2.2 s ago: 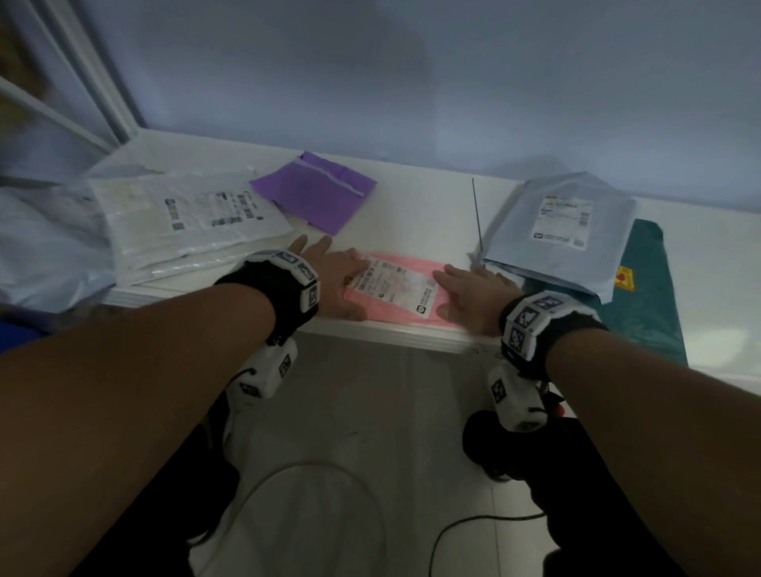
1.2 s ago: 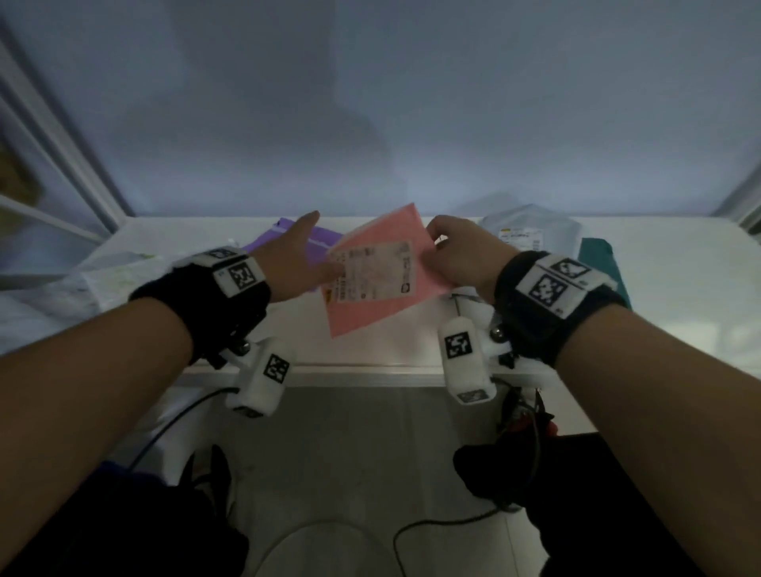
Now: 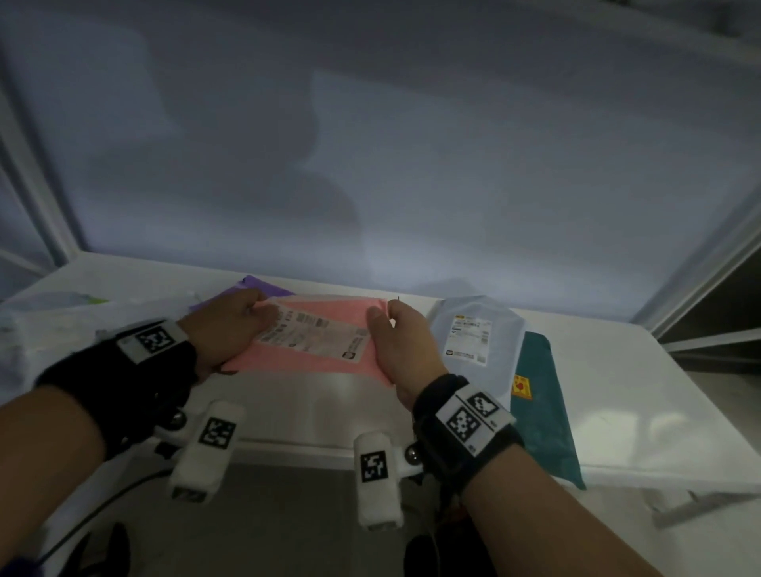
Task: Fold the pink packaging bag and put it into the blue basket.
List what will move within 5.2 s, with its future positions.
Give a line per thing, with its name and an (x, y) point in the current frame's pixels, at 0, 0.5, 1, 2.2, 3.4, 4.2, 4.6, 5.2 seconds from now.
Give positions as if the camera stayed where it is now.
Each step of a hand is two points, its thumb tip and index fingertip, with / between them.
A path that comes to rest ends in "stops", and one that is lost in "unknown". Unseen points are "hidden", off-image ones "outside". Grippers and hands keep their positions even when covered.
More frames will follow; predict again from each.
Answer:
pink packaging bag: (315, 335) (318, 385) (330, 406) (326, 400) (332, 374) (328, 405) (329, 401) (322, 401)
left hand: (277, 306)/(277, 316) (269, 354)/(263, 350) (292, 373)/(289, 350) (319, 411)/(317, 371) (282, 354)/(278, 366) (320, 399)/(321, 373) (322, 405)/(326, 371) (315, 411)/(311, 371)
right hand: (370, 300)/(365, 322) (364, 371)/(366, 373) (380, 382)/(390, 371) (331, 405)/(338, 372) (374, 350)/(379, 356) (335, 405)/(341, 376) (334, 404)/(343, 372) (327, 410)/(343, 373)

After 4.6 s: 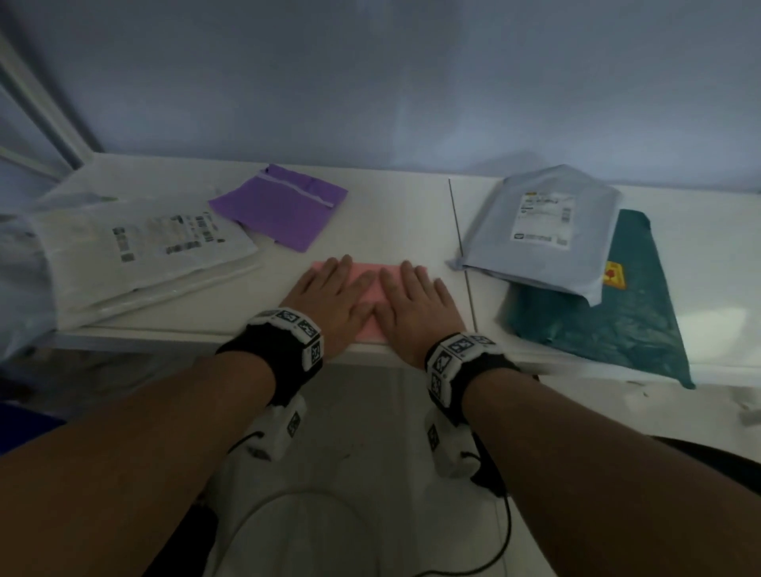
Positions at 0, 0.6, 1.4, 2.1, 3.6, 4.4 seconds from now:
pink packaging bag: (375, 297) (367, 298) (357, 303) (360, 300) stops
left hand: (367, 301)/(369, 266) (359, 308)/(351, 266) (335, 321)/(327, 271) (340, 327)/(331, 274) (347, 320)/(348, 270) (348, 321)/(350, 275)
right hand: (380, 300)/(388, 266) (372, 307)/(388, 267) (381, 314)/(398, 271) (379, 315)/(396, 271) (377, 320)/(387, 271) (378, 323)/(383, 278)

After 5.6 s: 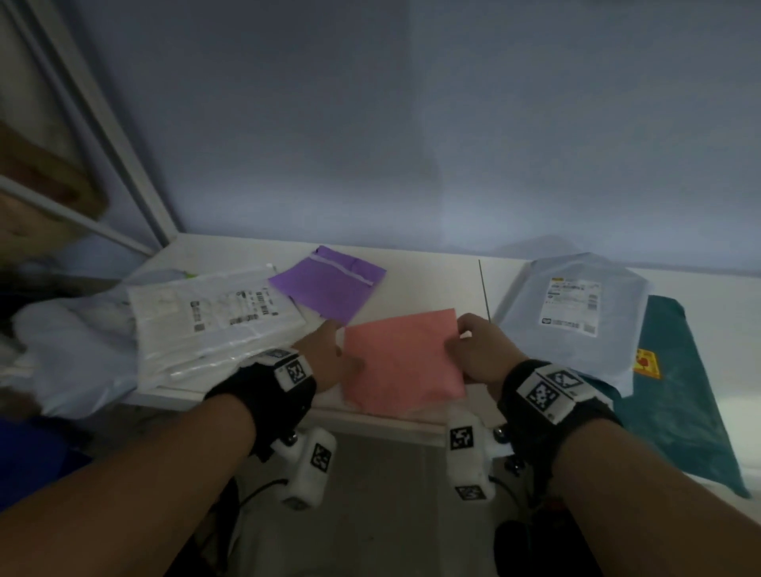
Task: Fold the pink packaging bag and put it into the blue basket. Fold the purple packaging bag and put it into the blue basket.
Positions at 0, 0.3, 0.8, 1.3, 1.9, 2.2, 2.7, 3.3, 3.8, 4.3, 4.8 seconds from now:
pink packaging bag: (402, 362) (394, 348) (388, 337) (366, 311) (258, 234) (76, 237) outside outside outside stops
left hand: (366, 360)/(341, 323) (347, 338)/(340, 347) (332, 329)/(310, 345) (309, 307)/(300, 323) (149, 230)/(135, 252) outside outside outside outside outside (167, 204)/(155, 216)
right hand: (452, 342)/(444, 341) (448, 330)/(444, 332) (450, 325)/(449, 333) (433, 301)/(434, 316) (320, 236)/(312, 234) (116, 207)/(111, 210) outside outside outside outside (244, 192)/(256, 193)

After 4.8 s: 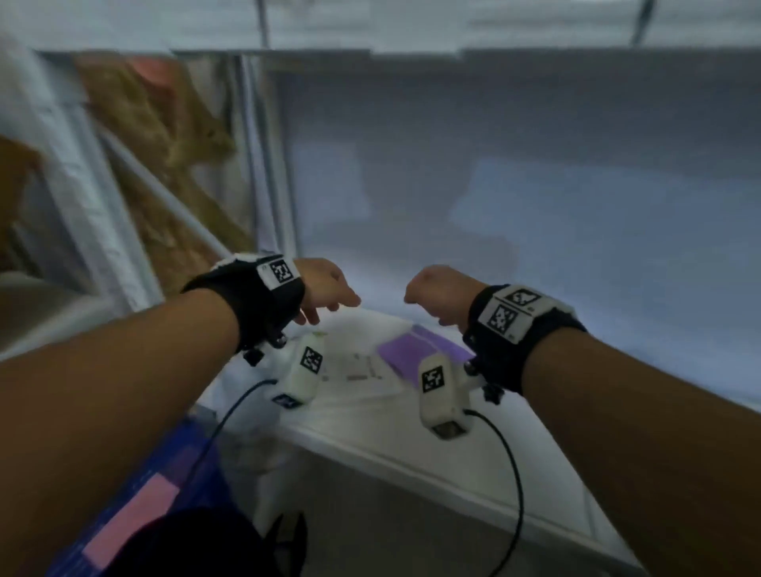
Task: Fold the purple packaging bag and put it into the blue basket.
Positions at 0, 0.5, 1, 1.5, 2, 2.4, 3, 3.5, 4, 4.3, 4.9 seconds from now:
purple packaging bag: (416, 353) (416, 353) (416, 353) (495, 350) (535, 431) (515, 443) (510, 445) (499, 463) stops
left hand: (363, 297)/(349, 302) (404, 360)/(394, 356) (402, 355)/(395, 359) (438, 349)/(430, 353) (480, 412)/(483, 405) (484, 425)/(483, 421) (505, 440)/(508, 432) (494, 449)/(482, 437) (500, 449)/(491, 423) stops
right hand: (413, 296)/(413, 294) (458, 369)/(467, 368) (443, 376)/(450, 379) (527, 333)/(510, 330) (568, 426)/(555, 415) (554, 450)/(549, 451) (520, 443)/(527, 430) (511, 459)/(518, 449) (513, 445)/(514, 433) (511, 451)/(513, 429) (507, 450)/(514, 435)

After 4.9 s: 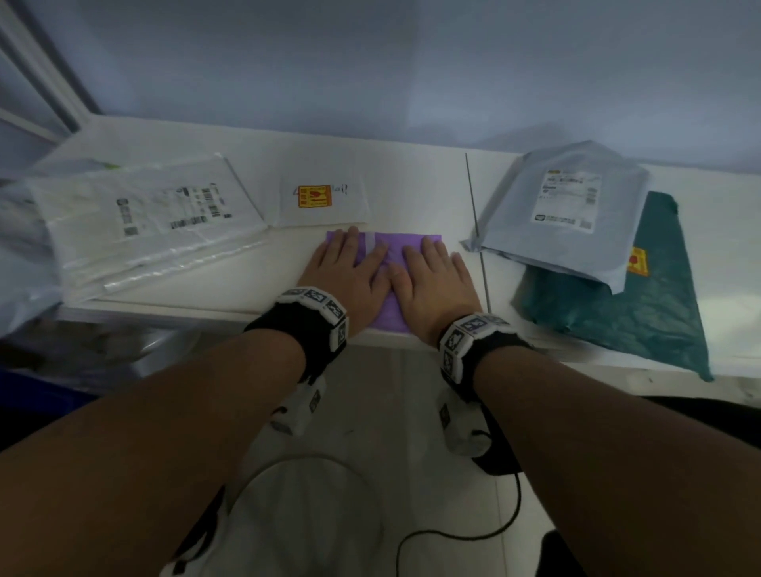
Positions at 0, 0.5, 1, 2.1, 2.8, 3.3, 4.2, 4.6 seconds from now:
left hand: (386, 270)/(381, 240) (386, 274)/(368, 238) (380, 305)/(369, 247) (348, 324)/(357, 250) (346, 328)/(357, 246) (373, 295)/(356, 230) (384, 316)/(379, 247) (380, 325)/(381, 247)
right hand: (395, 267)/(407, 248) (391, 278)/(407, 243) (399, 300)/(417, 248) (415, 326)/(417, 251) (421, 330)/(421, 248) (395, 290)/(403, 229) (396, 321)/(390, 254) (392, 327)/(390, 257)

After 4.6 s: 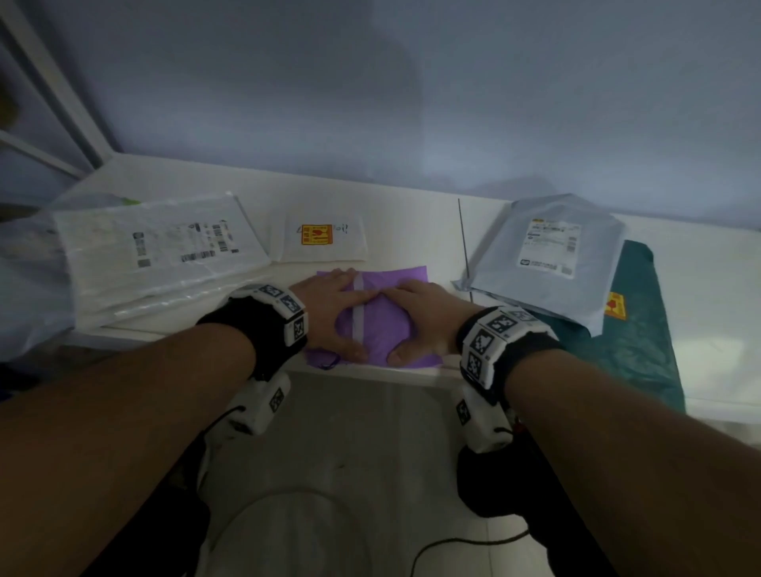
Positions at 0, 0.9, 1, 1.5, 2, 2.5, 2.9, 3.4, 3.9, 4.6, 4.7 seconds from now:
purple packaging bag: (376, 318) (375, 318) (378, 318) (381, 247) (392, 234) (380, 203) (388, 210) (389, 211) (389, 216) (371, 308) (372, 312)
left hand: (373, 359)/(377, 284) (332, 303)/(314, 318) (336, 302)/(317, 322) (329, 246)/(322, 252) (307, 240)/(335, 230) (312, 186)/(311, 194) (323, 193)/(319, 180) (322, 204)/(327, 176) (325, 171)/(322, 178) (331, 283)/(329, 280) (334, 286)/(332, 283)
right hand: (385, 361)/(385, 293) (420, 308)/(431, 322) (414, 306)/(426, 318) (435, 251)/(439, 261) (469, 227)/(442, 229) (451, 196)/(445, 194) (453, 169)/(459, 178) (436, 174)/(420, 185) (446, 189)/(431, 184) (425, 296)/(427, 311) (428, 299)/(426, 314)

